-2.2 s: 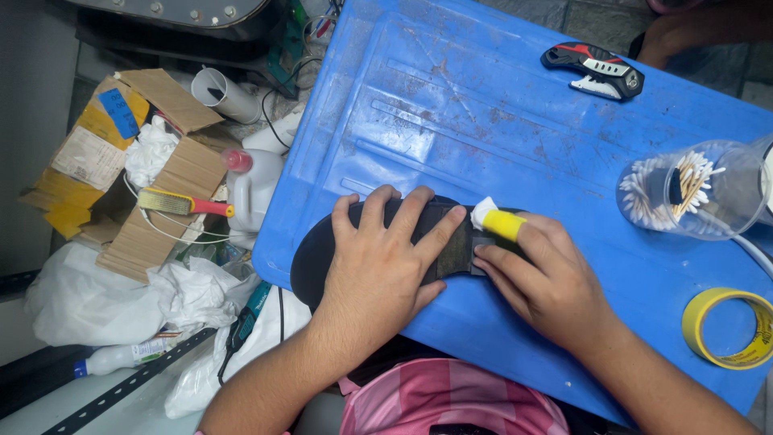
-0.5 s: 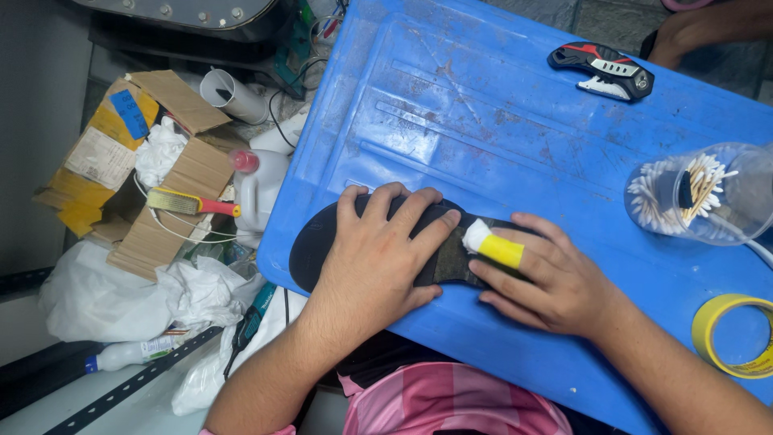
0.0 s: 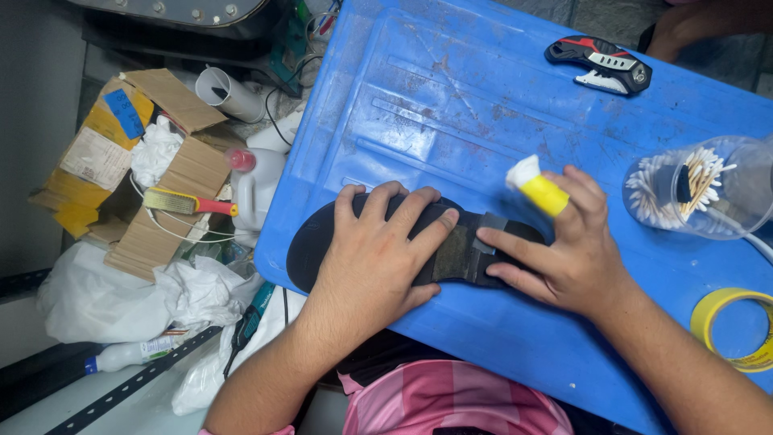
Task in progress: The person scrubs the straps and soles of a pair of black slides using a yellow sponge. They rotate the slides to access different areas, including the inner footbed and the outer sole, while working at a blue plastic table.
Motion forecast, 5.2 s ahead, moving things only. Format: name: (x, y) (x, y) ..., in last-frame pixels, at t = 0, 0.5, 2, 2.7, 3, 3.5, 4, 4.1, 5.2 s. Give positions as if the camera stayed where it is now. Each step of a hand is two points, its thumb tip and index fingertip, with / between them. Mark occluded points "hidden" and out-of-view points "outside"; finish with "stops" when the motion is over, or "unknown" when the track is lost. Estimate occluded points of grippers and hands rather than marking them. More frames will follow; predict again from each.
black slide sandal: (423, 244) (424, 245) (416, 232) (427, 238) (445, 217) (452, 204) (448, 208) (433, 213) (460, 164)
small dark grey sandpaper piece: (488, 233) (480, 260) (580, 328) (585, 254) (570, 213) (568, 188) (622, 202) (575, 251) (538, 257)
left hand: (435, 294)/(451, 212) (434, 298)/(452, 215) (372, 245)/(323, 192) (380, 268)/(341, 234) (397, 264)/(354, 247) (362, 231)/(350, 211) (373, 185)/(368, 150) (385, 162)/(390, 122) (475, 52)/(462, 51)
right hand: (491, 280)/(486, 248) (476, 304)/(471, 262) (584, 339)/(594, 310) (601, 262)/(619, 252) (581, 228)/(599, 215) (587, 198)/(601, 189) (643, 226)/(662, 209) (597, 266)/(611, 246) (560, 276)/(569, 259)

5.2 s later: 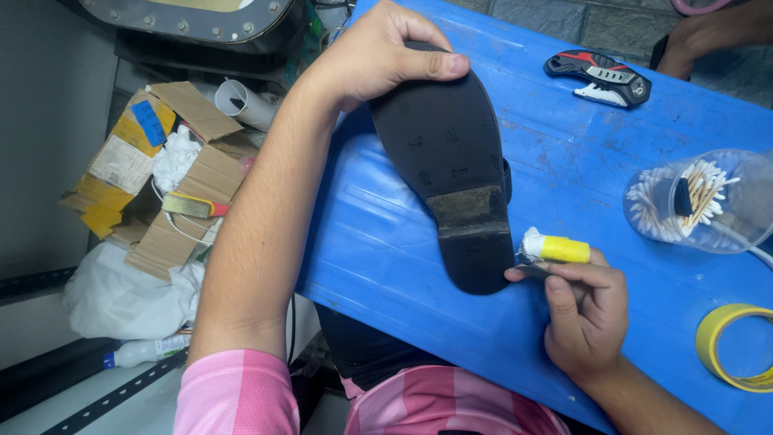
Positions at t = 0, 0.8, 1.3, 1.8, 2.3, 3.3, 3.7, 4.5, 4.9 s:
black slide sandal: (454, 175) (428, 194) (447, 190) (453, 190) (450, 194) (453, 191) stops
small dark grey sandpaper piece: (530, 266) (537, 165) (528, 152) hidden hidden hidden hidden hidden hidden
left hand: (466, 70)/(455, 69) (373, 250)/(339, 229) (416, 249)/(403, 195) (422, 248)/(439, 178) stops
right hand: (552, 285)/(560, 268) (546, 192)/(557, 172) (534, 176)/(541, 150) (522, 171)/(525, 140) (519, 178)/(518, 153) (468, 214)/(465, 185) (448, 238)/(444, 210) (438, 245)/(427, 220) (453, 229)/(444, 207)

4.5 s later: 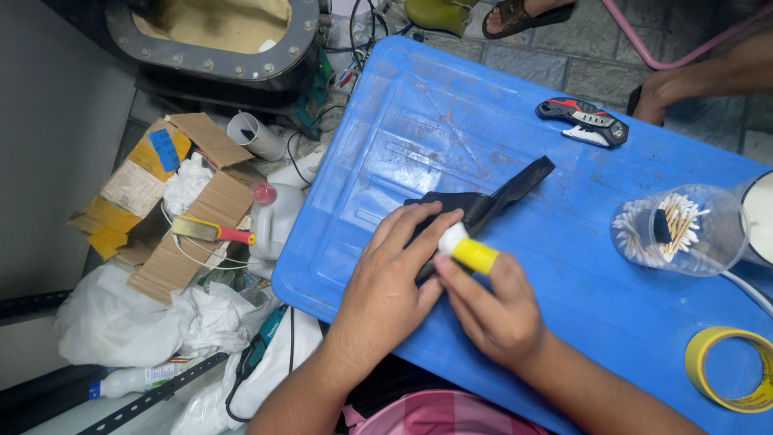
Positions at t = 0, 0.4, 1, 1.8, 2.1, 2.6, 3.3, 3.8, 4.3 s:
black slide sandal: (476, 214) (471, 216) (470, 223) (468, 220) (481, 230) (481, 239) (470, 215) (478, 217) (496, 207)
small dark grey sandpaper piece: hidden hidden hidden hidden (577, 186) (562, 196) hidden hidden hidden
left hand: (442, 272)/(457, 207) (440, 276)/(458, 210) (437, 285)/(438, 227) (442, 269)/(412, 249) (448, 242)/(423, 208) (442, 239)/(428, 206) (463, 261)/(430, 235) (465, 272)/(400, 265) (463, 266)/(405, 263)
right hand: (454, 270)/(447, 246) (467, 256)/(462, 234) (476, 258)/(473, 237) (570, 209)/(570, 190) (594, 194)/(593, 180) (577, 202)/(575, 189) (487, 246)/(487, 226) (476, 262)/(471, 244) (468, 286)/(454, 265)

